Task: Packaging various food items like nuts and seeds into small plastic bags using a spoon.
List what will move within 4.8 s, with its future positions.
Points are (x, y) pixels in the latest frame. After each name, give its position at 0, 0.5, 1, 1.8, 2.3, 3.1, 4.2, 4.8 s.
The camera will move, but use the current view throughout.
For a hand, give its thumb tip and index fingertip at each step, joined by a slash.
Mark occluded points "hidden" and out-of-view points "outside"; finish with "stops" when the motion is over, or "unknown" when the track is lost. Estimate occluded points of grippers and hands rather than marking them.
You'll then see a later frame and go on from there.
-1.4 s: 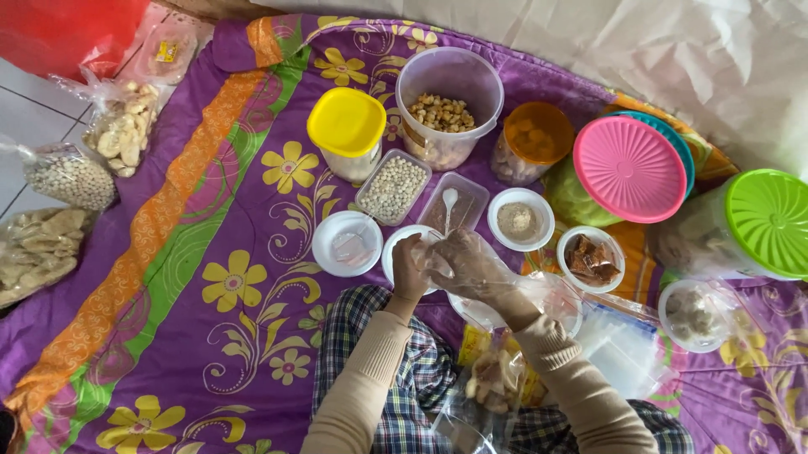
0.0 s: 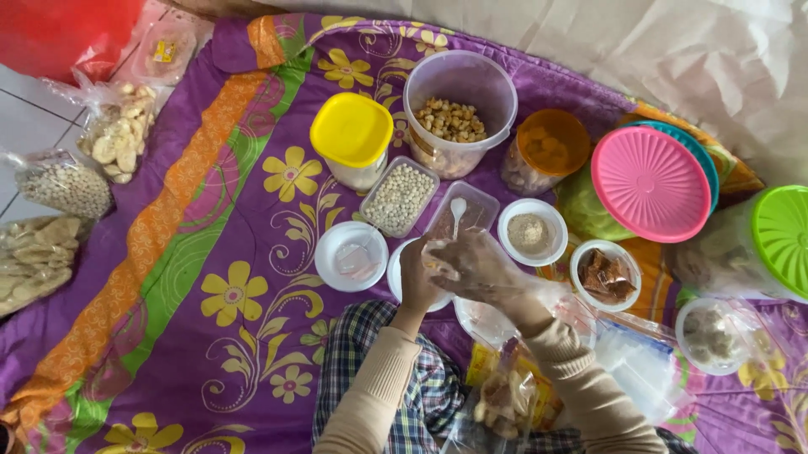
small clear zip bag for nuts: (433, 257) (408, 237) (415, 234) (420, 238) (421, 252) (416, 253) (420, 242) (422, 242)
left hand: (448, 264)/(428, 236) (430, 237)/(393, 219) (437, 235)/(399, 216) (445, 240)/(402, 219) (437, 257)/(406, 234) (437, 253)/(400, 230) (441, 240)/(406, 221) (443, 242)/(409, 221)
right hand: (428, 276)/(436, 260) (469, 109)/(460, 106) (454, 154)/(462, 142) (472, 141)/(468, 133) (449, 249)/(447, 238) (441, 245)/(435, 242) (432, 126)/(432, 126) (441, 146)/(442, 147)

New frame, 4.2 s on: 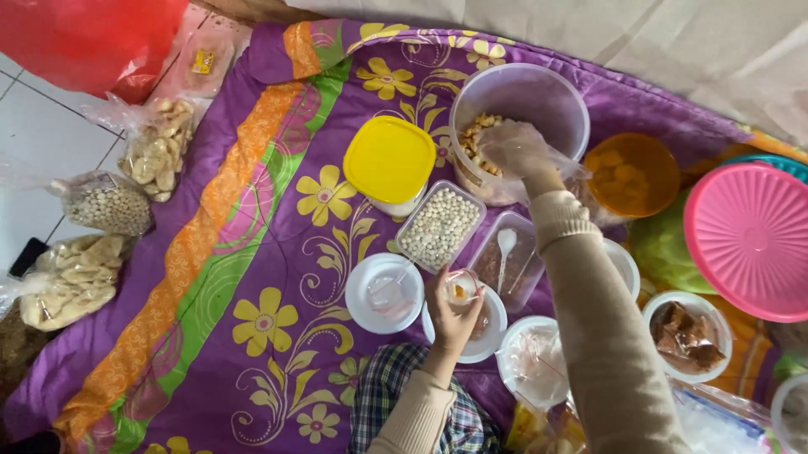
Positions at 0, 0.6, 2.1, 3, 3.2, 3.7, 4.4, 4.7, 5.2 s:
small clear zip bag for nuts: (461, 290) (464, 291) (453, 299) (450, 293) (454, 290) (454, 291) (454, 289) (453, 296) (522, 408)
left hand: (486, 289)/(446, 266) (488, 291)/(449, 266) (479, 298)/(438, 271) (475, 291)/(431, 269) (477, 290)/(433, 266) (480, 291)/(433, 264) (477, 289)/(433, 262) (474, 293)/(433, 266) (549, 409)/(495, 378)
right hand: (481, 152)/(481, 150) (490, 169)/(491, 168) (486, 255)/(487, 247) (497, 139)/(496, 123) (475, 157)/(484, 142) (479, 177)/(483, 157) (486, 157)/(484, 140) (577, 313)/(571, 269) outside

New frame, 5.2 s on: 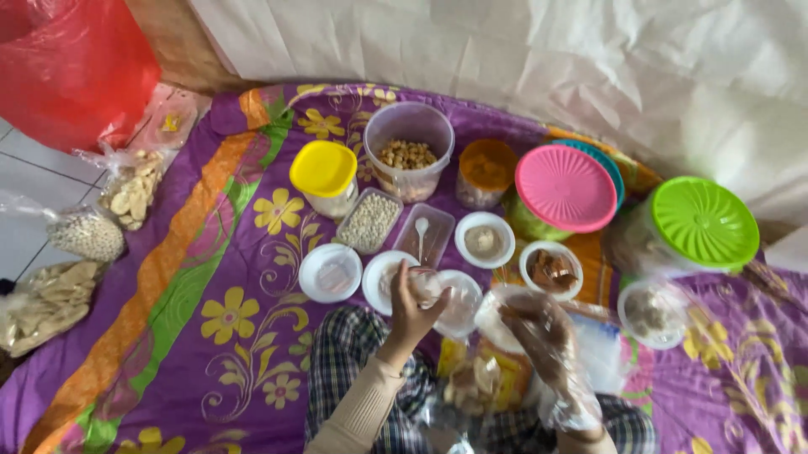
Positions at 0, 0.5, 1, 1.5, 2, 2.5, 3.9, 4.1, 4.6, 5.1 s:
small clear zip bag for nuts: (425, 288) (476, 348) (493, 346) (500, 351) (500, 362) (508, 366) (506, 388) (505, 389) (515, 382) (509, 350)
left hand: (445, 291)/(403, 264) (493, 355)/(457, 317) (525, 360)/(482, 323) (530, 366)/(478, 315) (467, 323)/(513, 330) (505, 373)/(517, 359) (503, 370)/(511, 360) (498, 366)/(509, 361) (505, 399)/(506, 359) (495, 372)/(490, 348)
right hand: (506, 323)/(510, 310) (485, 356)/(490, 329) (484, 348)/(487, 345) (507, 390)/(505, 385) (514, 384)/(512, 356) (537, 360)/(528, 347) (517, 380)/(503, 368) (516, 383)/(514, 369) (535, 378)/(529, 366) (526, 383)/(560, 334)

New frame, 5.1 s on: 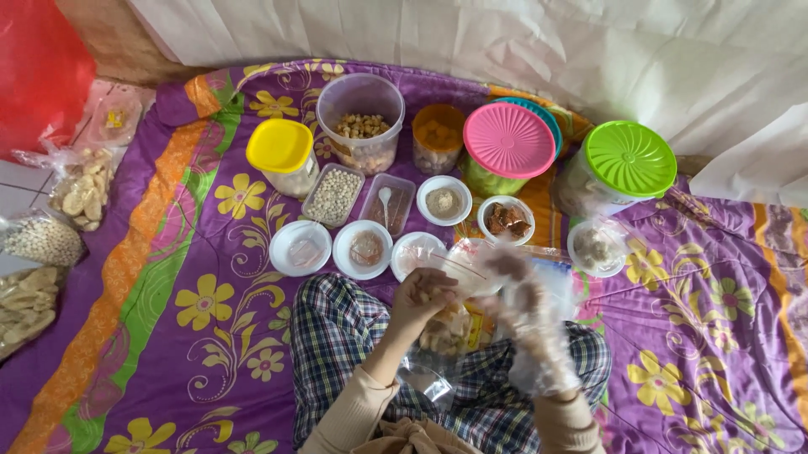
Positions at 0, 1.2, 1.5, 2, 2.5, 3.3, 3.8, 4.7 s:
small clear zip bag for nuts: (465, 277) (454, 287) (454, 288) (455, 291) (456, 297) (450, 301) (468, 312) hidden
left hand: (455, 298)/(449, 278) (438, 279)/(440, 277) (439, 276)/(441, 276) (438, 275)/(441, 277) (441, 280)/(442, 285) (444, 280)/(445, 286) (460, 307)/(462, 298) (348, 285)/(341, 274)
right hand: (477, 295)/(502, 249) (461, 278)/(463, 283) (462, 272)/(464, 277) (466, 282)/(465, 279) (464, 293)/(465, 289) (451, 285)/(453, 283) (476, 304)/(476, 304) (494, 167)/(493, 164)

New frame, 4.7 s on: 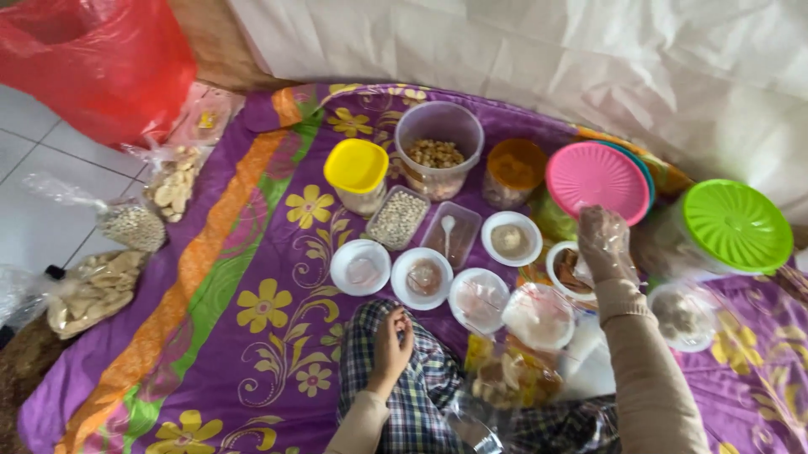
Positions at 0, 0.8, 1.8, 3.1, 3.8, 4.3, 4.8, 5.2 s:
pink round lid: (597, 184) (439, 136) stops
clear pouch of crackers: (495, 393) (495, 393) (495, 393) (519, 352) (633, 407) (675, 412) (507, 412) (510, 434)
left hand: (409, 322)/(404, 309) (407, 319)/(402, 306) (460, 445)/(491, 419) (479, 316)/(500, 308) (518, 443)/(539, 372) (495, 436)/(513, 376) outside/(503, 359) (498, 443)/(523, 400)
right hand: (581, 221)/(579, 217) (444, 159)/(444, 176) (583, 322)/(581, 301) (527, 376)/(565, 343) (603, 358)/(632, 397) (632, 395)/(595, 446) (503, 376)/(537, 350) (534, 412)/(563, 343)

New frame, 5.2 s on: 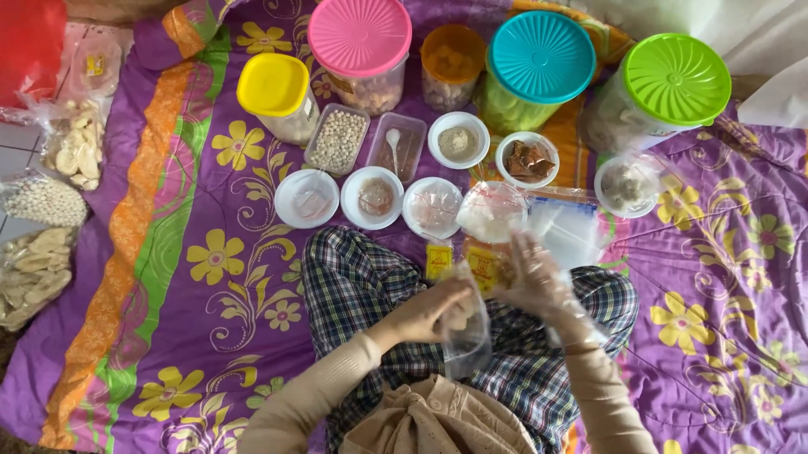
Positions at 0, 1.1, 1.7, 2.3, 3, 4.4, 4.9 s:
small empty clear zip bag: hidden hidden (468, 248) (463, 267) (459, 268) (467, 269) (459, 258)
left hand: (458, 333)/(475, 290) (434, 248)/(443, 236) (456, 249)/(456, 234) (476, 295)/(472, 243) (472, 289)/(457, 246) (465, 281)/(466, 253) (453, 265)/(453, 235)
right hand: (488, 299)/(508, 229) (502, 284)/(502, 258) (469, 277)/(486, 220) (466, 284)/(471, 263) (447, 306)/(464, 246) (450, 282)/(458, 268) (456, 262)/(456, 242)

